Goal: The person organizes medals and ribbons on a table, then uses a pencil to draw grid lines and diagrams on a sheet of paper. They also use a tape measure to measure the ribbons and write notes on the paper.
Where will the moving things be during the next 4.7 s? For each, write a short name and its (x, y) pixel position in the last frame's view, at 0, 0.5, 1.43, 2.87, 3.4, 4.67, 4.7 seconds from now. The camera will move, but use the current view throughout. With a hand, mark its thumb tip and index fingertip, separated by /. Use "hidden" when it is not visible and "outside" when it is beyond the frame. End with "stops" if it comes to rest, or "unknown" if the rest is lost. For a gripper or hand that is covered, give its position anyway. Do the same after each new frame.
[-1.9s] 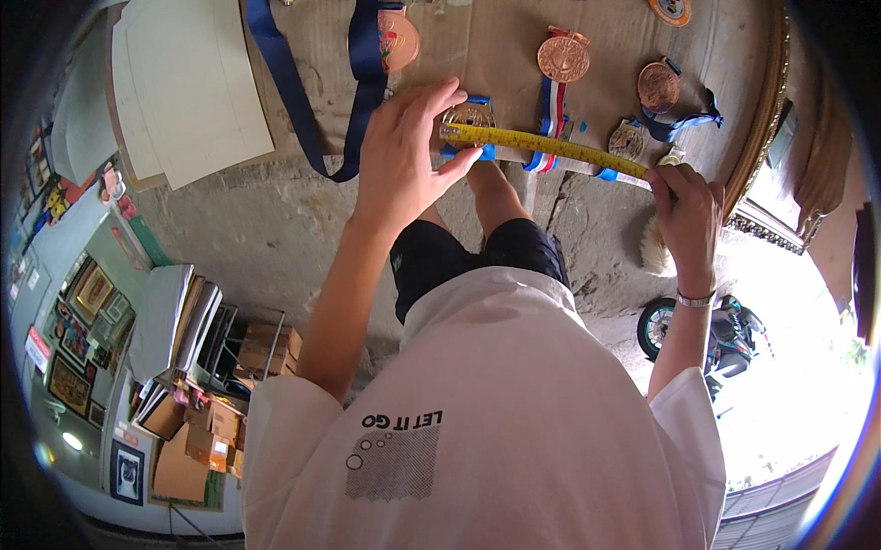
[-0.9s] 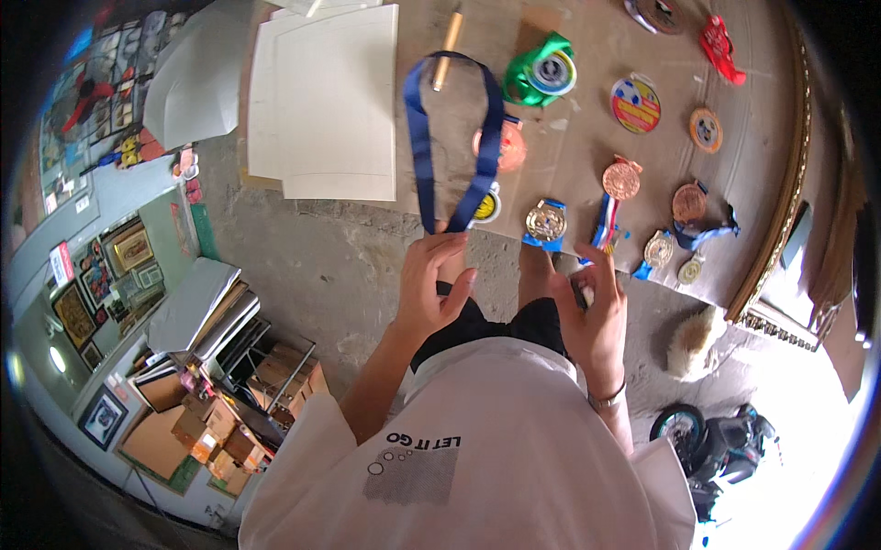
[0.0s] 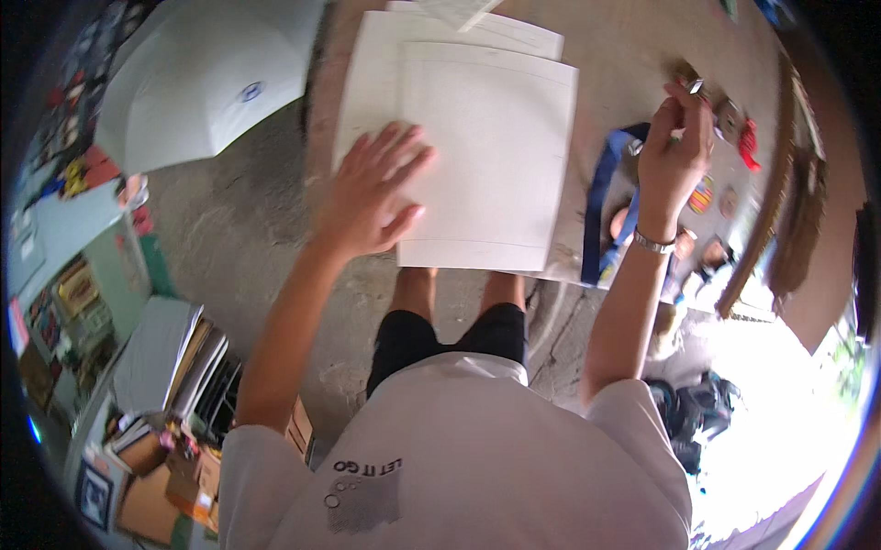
yellow and grey tape measure: (658, 268) (654, 233) stops
wooden pencil: (692, 91) (548, 292) (520, 269) (469, 263) (446, 269) (456, 275) (468, 275)
left hand: (412, 201)/(427, 147) (409, 198)/(414, 140) (404, 188)/(417, 139) (402, 184)/(423, 141) (397, 184)/(420, 145) stops
right hand: (665, 109)/(672, 94) (537, 246)/(539, 228) (494, 240)/(502, 220) (441, 232)/(444, 227) (425, 235)/(430, 231) (439, 232)/(440, 231) (452, 230)/(453, 229)

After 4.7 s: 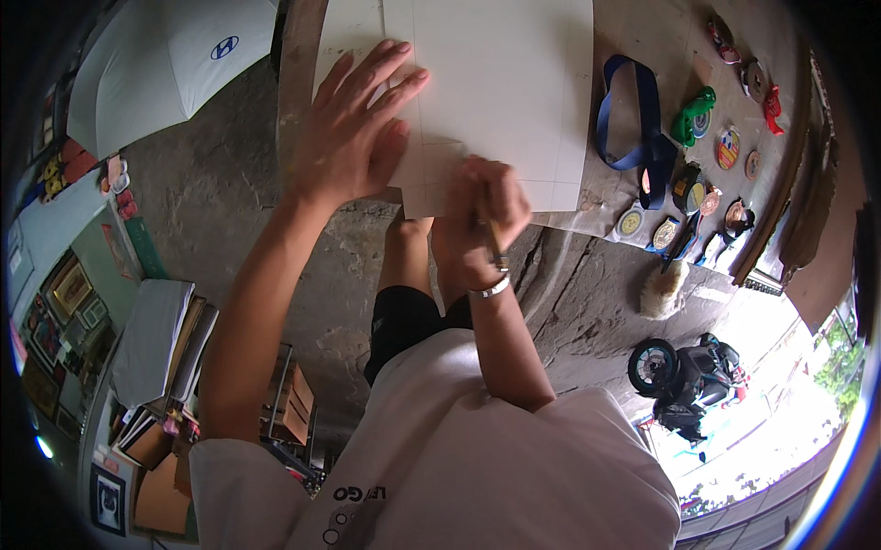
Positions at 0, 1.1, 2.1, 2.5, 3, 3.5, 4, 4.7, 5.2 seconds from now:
wooden pencil: (490, 227) (476, 215) (530, 199) (510, 207) (523, 196) (520, 193) (523, 193) (500, 200) (639, 281)
left hand: (399, 120)/(429, 70) (392, 117)/(426, 70) (387, 116)/(428, 70) (387, 117)/(430, 70) (394, 115)/(436, 68) (398, 116)/(437, 69) (399, 115)/(439, 68) (382, 111)/(418, 67) (384, 111)/(405, 66)
right hand: (469, 173)/(471, 172) (450, 160)/(455, 158) (508, 162)/(510, 155) (476, 182)/(478, 174) (486, 164)/(488, 161) (485, 161)/(487, 161) (489, 162)/(491, 159) (462, 177)/(474, 163) (646, 257)/(650, 251)

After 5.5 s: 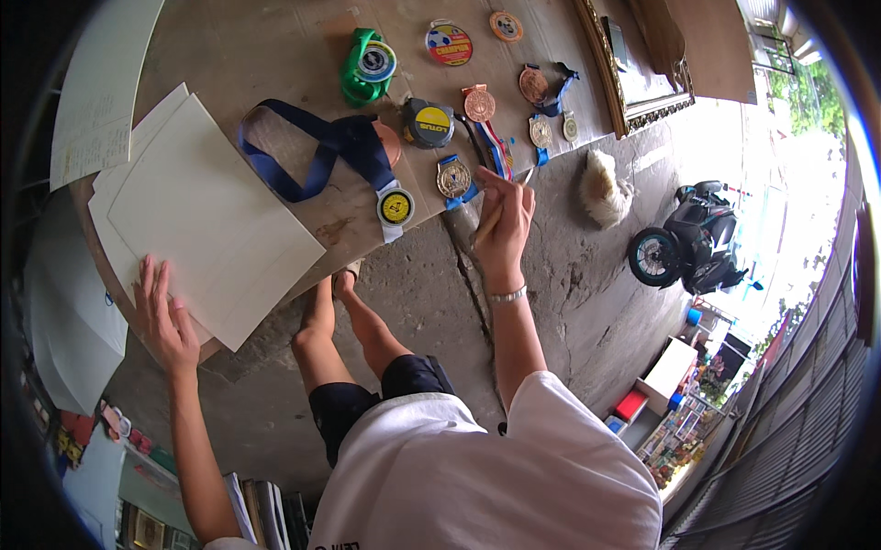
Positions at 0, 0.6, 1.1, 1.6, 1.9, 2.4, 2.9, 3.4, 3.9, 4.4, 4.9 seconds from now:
wooden pencil: (498, 212) (527, 174) (583, 182) (269, 266) (273, 257) (270, 259) (275, 264) (277, 252) (301, 269) (291, 236) (284, 241)
left hand: (174, 299)/(162, 263) (173, 299)/(161, 262) (174, 297)/(167, 262) (184, 288)/(172, 252) (191, 282)/(173, 252) (195, 280)/(174, 250) (193, 280)/(173, 249) (192, 279)/(170, 251) (192, 279)/(173, 249) (191, 279)/(169, 251) (190, 282)/(168, 254)
right hand: (481, 192)/(481, 175) (528, 158)/(525, 151) (566, 156)/(556, 145) (240, 270)/(235, 268) (248, 261)/(244, 259) (246, 261)/(243, 260) (252, 267)/(250, 267) (253, 254)/(250, 253) (276, 271)/(272, 270) (267, 238)/(261, 238) (261, 241)/(255, 241)

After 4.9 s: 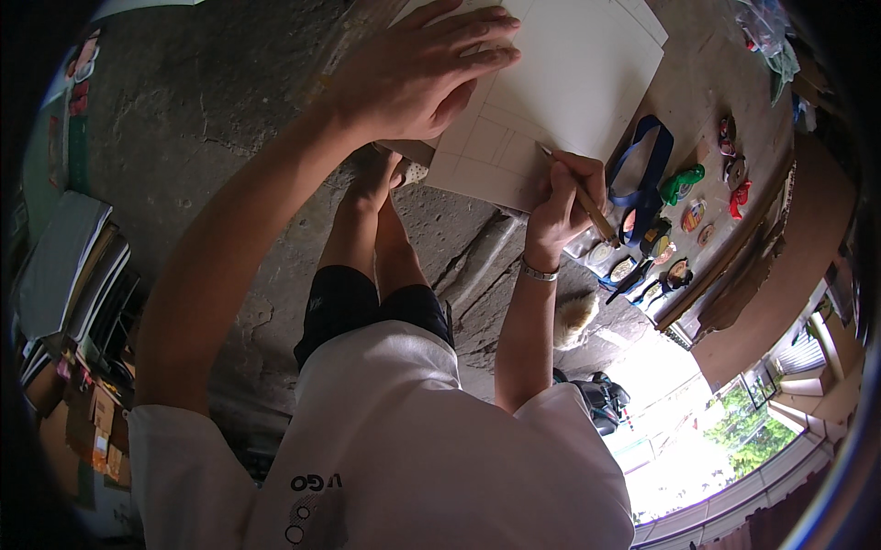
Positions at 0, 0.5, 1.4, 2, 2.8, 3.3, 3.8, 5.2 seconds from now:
wooden pencil: (582, 197) (584, 198) (586, 216) (601, 205) (590, 231) (602, 207) (618, 217) (559, 300)
left hand: (468, 76)/(527, 52) (473, 89)/(514, 50) (473, 88)/(515, 50) (475, 86)/(512, 51) (474, 85)/(513, 50) (475, 83)/(512, 49) (468, 81)/(511, 51) (454, 72)/(495, 43)
right hand: (562, 164)/(557, 155) (559, 166)/(555, 159) (558, 179)/(553, 175) (582, 174)/(576, 167) (570, 198)/(564, 191) (583, 175)/(577, 169) (601, 191)/(597, 182) (574, 279)/(580, 270)

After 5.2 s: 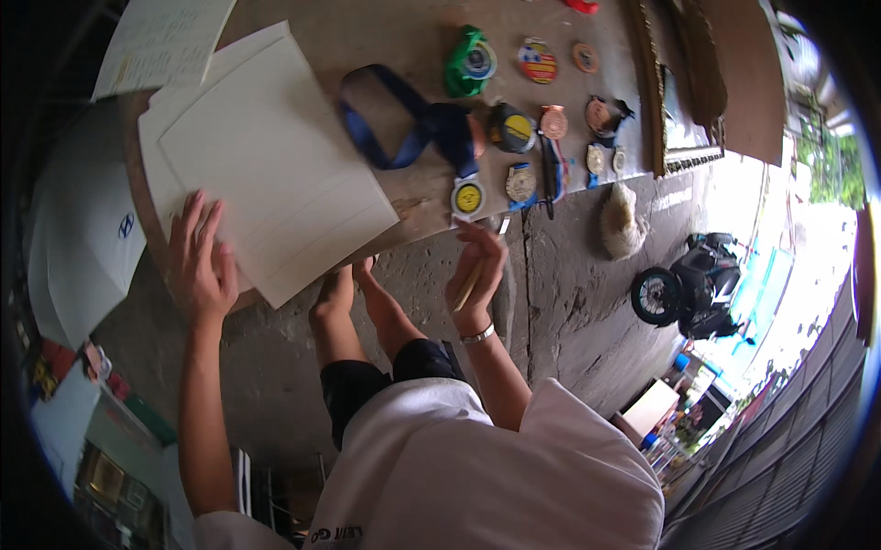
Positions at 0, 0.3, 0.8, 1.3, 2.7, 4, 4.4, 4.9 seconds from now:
wooden pencil: (475, 272) (499, 249) (553, 225) (547, 241) (408, 192) (401, 218) (424, 366) (364, 241)
white paper sheet with pencil grid: (273, 168) (273, 168) (273, 168) (273, 168) (273, 168) (277, 180) (245, 161) (240, 209)
left hand: (222, 241)/(218, 201) (220, 241)/(212, 201) (218, 240)/(209, 201) (222, 238)/(220, 198) (228, 239)/(227, 196) (231, 237)/(217, 205) (141, 251)/(179, 195) (204, 204)/(152, 187)
right hand: (471, 243)/(470, 230) (493, 227)/(501, 209) (552, 203)/(562, 190) (529, 206)/(515, 192) (373, 189)/(371, 189) (373, 202)/(392, 178) (380, 306)/(379, 292) (317, 222)/(319, 206)

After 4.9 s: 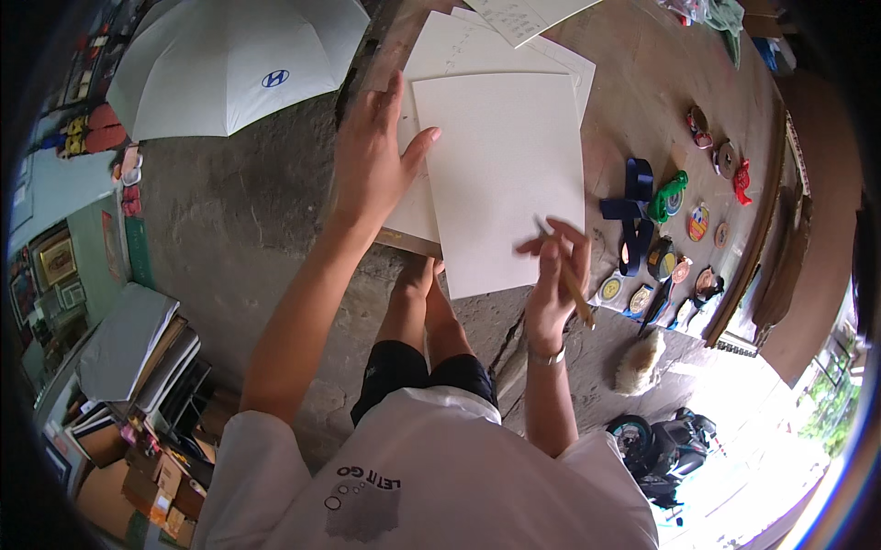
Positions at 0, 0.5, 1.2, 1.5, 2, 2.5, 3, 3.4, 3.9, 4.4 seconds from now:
wooden pencil: (569, 278) (571, 103) (560, 105) (582, 108) (635, 187) (620, 197) (624, 200) (523, 206) (498, 204) (494, 207)
left hand: (434, 135)/(402, 76) (455, 205)/(443, 126) (456, 209)/(445, 128) (454, 207)/(443, 128) (445, 192)/(435, 120) (442, 192)/(437, 120) (450, 203)/(443, 125) (451, 211)/(433, 123) stops
right hand: (550, 240)/(543, 224) (529, 84)/(522, 84) (527, 85)/(521, 87) (546, 78)/(542, 78) (609, 160)/(606, 163) (593, 174)/(589, 175) (600, 173)/(596, 172) (498, 188)/(493, 178) (467, 183)/(461, 181) (470, 182)/(464, 179)

